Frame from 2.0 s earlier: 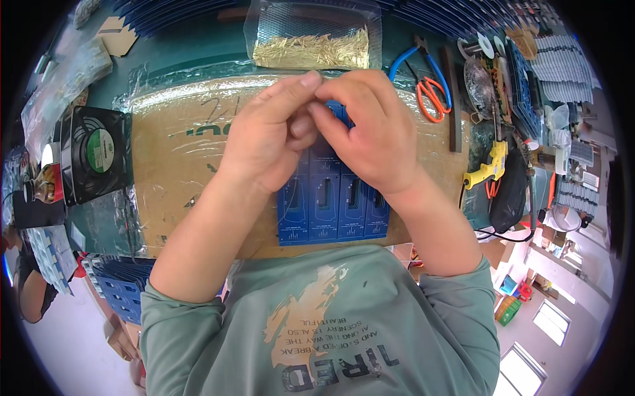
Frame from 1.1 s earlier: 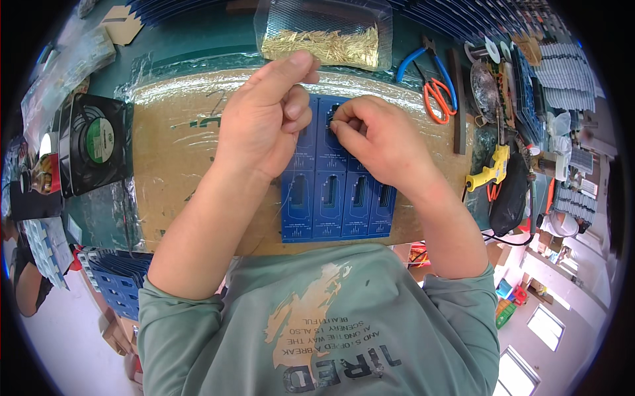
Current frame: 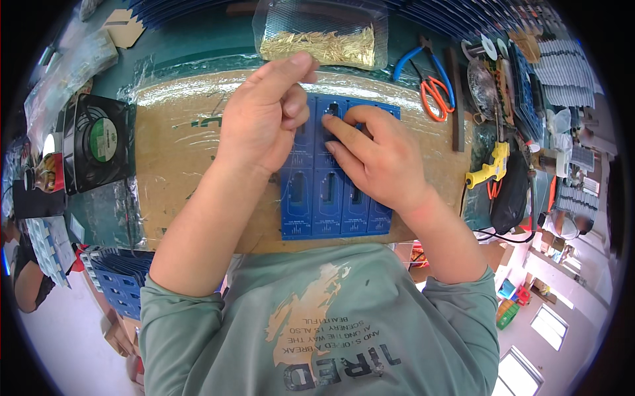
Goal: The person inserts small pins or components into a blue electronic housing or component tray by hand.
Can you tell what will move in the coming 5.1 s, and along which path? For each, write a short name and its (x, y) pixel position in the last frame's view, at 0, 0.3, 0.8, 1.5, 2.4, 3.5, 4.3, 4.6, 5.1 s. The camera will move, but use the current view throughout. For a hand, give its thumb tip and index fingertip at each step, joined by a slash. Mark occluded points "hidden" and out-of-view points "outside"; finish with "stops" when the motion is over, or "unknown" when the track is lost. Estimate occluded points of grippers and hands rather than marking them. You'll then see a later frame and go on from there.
small brass pin: hidden hidden (339, 81) (305, 84) hidden hidden hidden hidden hidden
small brass pin: hidden hidden hidden hidden hidden (292, 80) (290, 80) (311, 84) (306, 113)
right hand: (336, 149)/(332, 129) (337, 149)/(336, 127) (344, 91)/(345, 78) (308, 91)/(308, 92) (317, 99)/(307, 90) (307, 103)/(313, 85) (297, 83)/(302, 76) (319, 80)/(322, 79) (305, 101)/(312, 101)

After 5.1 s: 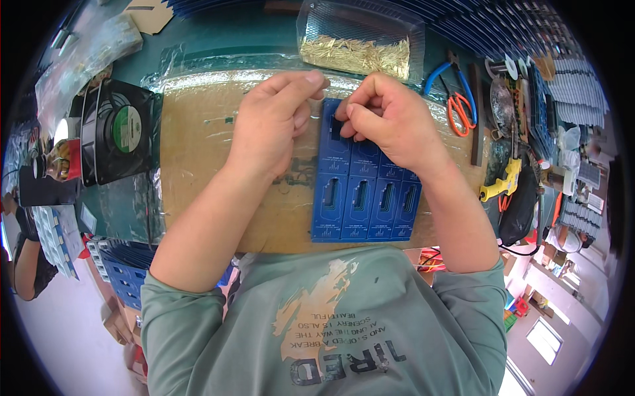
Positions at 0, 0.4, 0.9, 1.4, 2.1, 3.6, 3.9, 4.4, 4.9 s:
left hand: (313, 76)/(321, 81) (315, 75)/(323, 80) (318, 76)/(322, 79) (319, 77)/(323, 82) (320, 84)/(325, 90) (370, 195)/(379, 184) (367, 190)/(376, 178) (366, 190)/(375, 175) (362, 169)/(372, 160)
right hand: (345, 109)/(350, 109) (352, 109)/(343, 100) (349, 112)/(340, 94) (341, 114)/(340, 104) (339, 108)/(343, 101) (358, 102)/(369, 98) (355, 103)/(365, 98) (351, 111)/(360, 100) (344, 118)/(359, 109)

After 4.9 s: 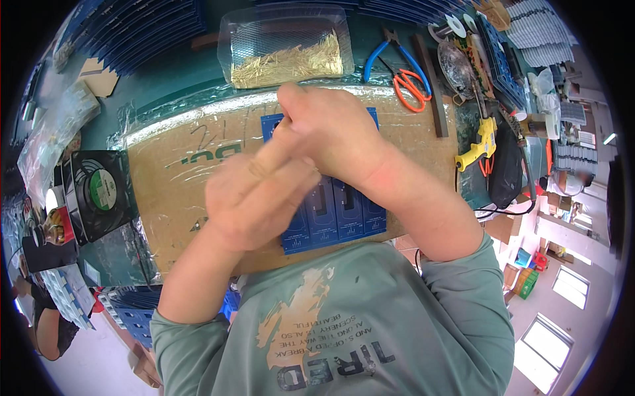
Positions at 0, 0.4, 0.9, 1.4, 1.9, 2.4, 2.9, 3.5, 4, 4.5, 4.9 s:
left hand: (306, 175)/(309, 165) (237, 106)/(244, 104) (230, 93)/(241, 93) (235, 93)/(246, 96) (234, 94)/(245, 93) (234, 94)/(247, 95) (236, 94)/(245, 97) (235, 94)/(245, 95) (241, 96)/(251, 100) (259, 106)/(270, 119) (243, 98)/(255, 102)
right hand: (284, 130)/(297, 116) (290, 128)/(291, 116) (291, 135)/(277, 124) (289, 140)/(274, 129) (296, 127)/(286, 120) (280, 122)/(280, 119) (282, 126)/(282, 122) (280, 134)/(280, 129) (294, 146)/(282, 129) (278, 118)/(277, 100) (291, 116)/(289, 107)

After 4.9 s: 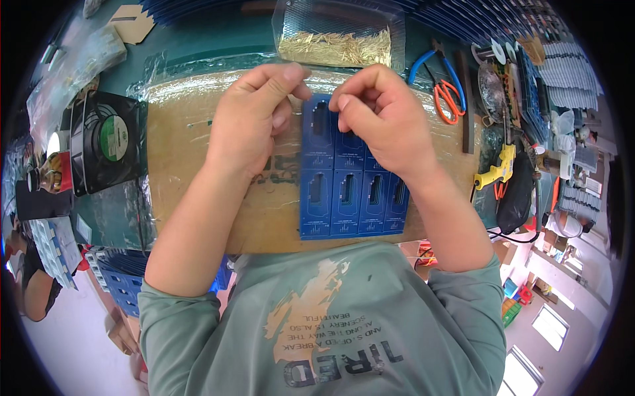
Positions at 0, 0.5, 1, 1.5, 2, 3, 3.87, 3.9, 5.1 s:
small brass pin: hidden hidden hidden hidden hidden hidden (310, 83) (310, 83) (324, 171)
left hand: (294, 69)/(303, 77) (291, 64)/(297, 69) (288, 61)/(301, 71) (292, 64)/(309, 74) (296, 68)/(302, 75) (293, 65)/(300, 71) (298, 71)/(305, 87) (297, 73)/(304, 89) (330, 107)/(323, 112)
right hand: (340, 99)/(337, 90) (326, 117)/(314, 110) (318, 121)/(313, 114) (302, 91)/(300, 102) (345, 81)/(338, 81) (326, 119)/(317, 113) (321, 95)/(325, 81) (322, 93)/(326, 79) (337, 176)/(341, 168)

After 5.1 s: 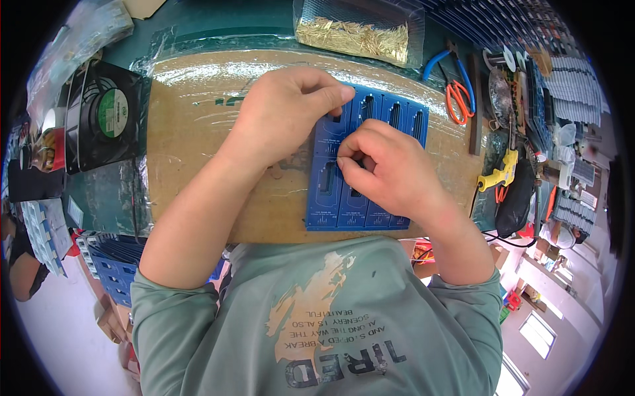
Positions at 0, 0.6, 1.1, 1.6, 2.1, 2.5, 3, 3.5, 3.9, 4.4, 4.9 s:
small brass pin: hidden hidden hidden hidden hidden hidden (331, 150) (326, 172) hidden hidden hidden
left hand: (346, 95)/(336, 100) (341, 94)/(332, 99) (338, 73)/(336, 79) (320, 59)/(337, 77) (323, 58)/(341, 76) (348, 75)/(357, 86) (313, 45)/(322, 49) (315, 52)/(326, 55) (315, 52)/(327, 57) (329, 66)/(327, 64) (333, 29)/(326, 20)
right hand: (347, 166)/(351, 159) (343, 165)/(347, 161) (342, 165)/(347, 160) (339, 171)/(346, 169) (336, 163)/(347, 148) (338, 110)/(342, 109) (349, 147)/(350, 142) (339, 172)/(346, 173) (336, 179)/(345, 175) (338, 192)/(333, 169) (365, 188)/(370, 163)

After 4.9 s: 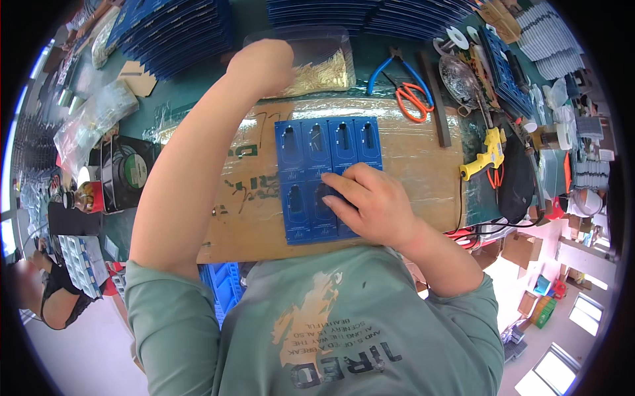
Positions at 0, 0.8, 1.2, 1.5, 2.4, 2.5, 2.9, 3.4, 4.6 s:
small brass pin: hidden hidden hidden hidden (319, 167) (316, 183) hidden hidden hidden
left hand: (286, 76)/(280, 70) (276, 67)/(271, 67) (281, 65)/(271, 64) (279, 68)/(268, 66) (286, 138)/(282, 141) (272, 126)/(272, 135) (261, 117)/(265, 124) (270, 122)/(275, 128) (284, 133)/(284, 136)
right hand: (332, 201)/(328, 179) (343, 183)/(345, 166) (342, 142)/(342, 129) (326, 119)/(327, 110) (322, 160)/(322, 155) (316, 174)/(315, 168) (306, 192)/(294, 185) (303, 191)/(293, 183) (299, 192)/(306, 183)

